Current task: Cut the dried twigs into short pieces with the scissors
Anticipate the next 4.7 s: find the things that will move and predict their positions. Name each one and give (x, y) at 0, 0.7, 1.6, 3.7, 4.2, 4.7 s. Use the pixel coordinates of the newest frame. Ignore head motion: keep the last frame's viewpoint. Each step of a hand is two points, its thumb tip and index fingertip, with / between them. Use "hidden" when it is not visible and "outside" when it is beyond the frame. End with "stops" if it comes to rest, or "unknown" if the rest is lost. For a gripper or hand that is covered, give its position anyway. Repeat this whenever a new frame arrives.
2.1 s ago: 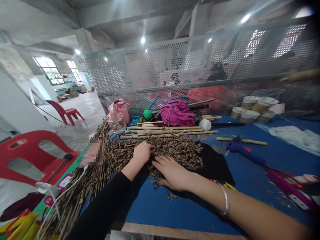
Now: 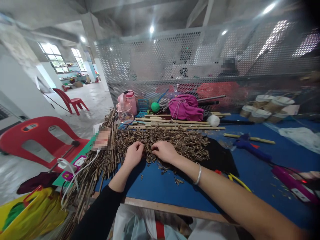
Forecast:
thin pale string: (177, 111) (177, 111) (177, 111) (177, 111) (179, 115) (181, 119)
right hand: (152, 152)/(152, 151) (154, 155)/(152, 150) (157, 155)/(153, 154) (179, 122)/(169, 117) unknown

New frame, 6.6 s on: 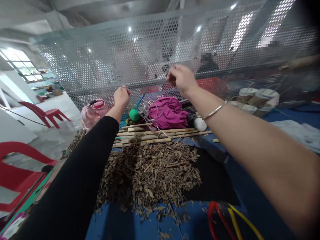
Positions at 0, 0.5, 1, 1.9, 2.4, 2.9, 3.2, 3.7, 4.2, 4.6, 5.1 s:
pile of short dried twig pieces: (153, 175) (153, 175) (147, 178) (136, 193) (137, 191) (140, 197) (138, 214) (143, 219) hidden hidden hidden
dried brown twig: hidden hidden hidden hidden hidden hidden hidden hidden (143, 161) (139, 176) (128, 215)
right hand: (170, 69)/(170, 76) (165, 115)/(161, 109) (162, 165)/(155, 159) (147, 166)/(146, 167) (152, 163)/(150, 164) (116, 180)/(114, 177) (125, 216)/(119, 209) (181, 162)/(176, 161) (167, 171)/(159, 164) (151, 180)/(149, 181) (138, 217)/(136, 219)

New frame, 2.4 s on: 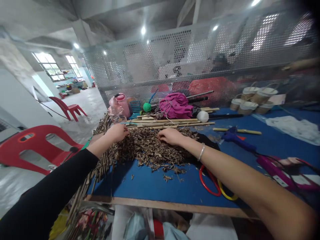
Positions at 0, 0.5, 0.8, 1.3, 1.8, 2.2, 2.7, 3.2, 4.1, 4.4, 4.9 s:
pile of short dried twig pieces: (153, 146) (156, 145) (156, 144) (159, 148) (158, 150) (158, 150) (158, 150) (158, 150) (158, 150) (158, 150) (150, 147)
dried brown twig: hidden hidden hidden hidden (157, 131) (155, 135) (149, 152) (146, 169) (159, 168) (156, 171) (140, 166)
left hand: (128, 133)/(127, 133) (122, 131)/(120, 132) (133, 135)/(129, 139) (146, 137)/(144, 140) (143, 133)/(144, 136) (150, 136)/(151, 139) (142, 137)/(144, 140) (143, 140)/(142, 143) (163, 147)/(165, 149) (154, 142)/(156, 149) (140, 132)/(141, 139)
right hand: (162, 138)/(160, 139) (137, 144)/(135, 143) (144, 161)/(140, 158) (184, 137)/(180, 138) (173, 136)/(167, 134) (163, 137)/(161, 141) (155, 154)/(153, 157) (187, 144)/(188, 147) (169, 157)/(171, 164) (164, 161)/(167, 166) (173, 144)/(174, 134)

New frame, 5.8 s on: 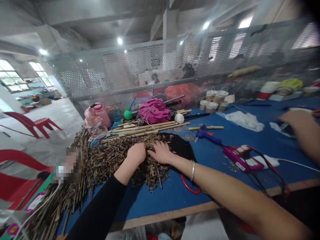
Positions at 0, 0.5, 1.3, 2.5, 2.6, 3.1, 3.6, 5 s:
red and yellow handled scissors: (188, 182) (188, 182) (188, 182) (188, 182) (188, 182) (188, 182) (188, 182) (225, 185)
pile of short dried twig pieces: (140, 159) (142, 159) (140, 160) (126, 161) (126, 163) (120, 163) (132, 157) (142, 155)
left hand: (144, 146)/(144, 148) (140, 148)/(141, 149) (140, 144)/(140, 143) outside outside (69, 215)/(77, 210) (152, 178)/(147, 168) (138, 150)/(136, 142)
right hand: (148, 149)/(152, 142) (152, 154)/(152, 145) (182, 146)/(180, 140) (125, 149)/(125, 147) (126, 150)/(126, 146) (148, 168)/(148, 169) (164, 182)/(158, 176) (240, 206)/(226, 193)

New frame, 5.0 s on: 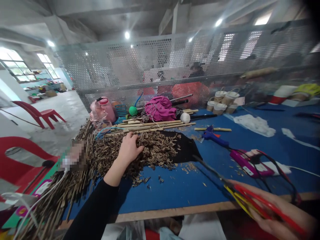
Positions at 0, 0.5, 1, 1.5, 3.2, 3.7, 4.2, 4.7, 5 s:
red and yellow handled scissors: (233, 188) (181, 141) (177, 144) (179, 143) hidden hidden (213, 161) stops
pile of short dried twig pieces: (146, 151) (148, 149) (147, 149) (147, 149) (147, 152) (141, 154) (145, 153) (147, 154) (152, 155)
short dried twig: hidden hidden (148, 142) (135, 140) hidden hidden hidden hidden hidden
left hand: (142, 146)/(140, 139) (145, 151)/(145, 146) (146, 151)/(143, 150) (138, 146)/(134, 143) (158, 145)/(154, 136) (129, 152)/(131, 148) (126, 143)/(129, 140) (141, 169)/(140, 157) (136, 170)/(137, 158)
right hand: (247, 210)/(232, 197) (176, 142)/(175, 135) (176, 149)/(174, 139) (179, 147)/(177, 139) unknown

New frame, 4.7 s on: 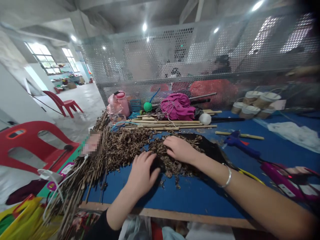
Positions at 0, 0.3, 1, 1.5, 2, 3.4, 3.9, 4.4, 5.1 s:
pile of short dried twig pieces: (162, 153) (167, 155) (170, 154) (169, 153) (172, 156) (169, 153) (173, 152) (174, 154) (170, 154)
left hand: (156, 168)/(156, 155) (150, 167)/(151, 155) (152, 149)/(150, 148) (145, 144)/(145, 141) (168, 146)/(155, 132) (154, 143)/(152, 134) (153, 137)/(153, 138) (146, 133)/(143, 140) (144, 146)/(142, 156)
right hand: (168, 149)/(165, 149) (170, 144)/(166, 144) (191, 161)/(191, 143) (182, 161)/(183, 144) (169, 140)/(165, 140) (187, 151)/(182, 147) unknown

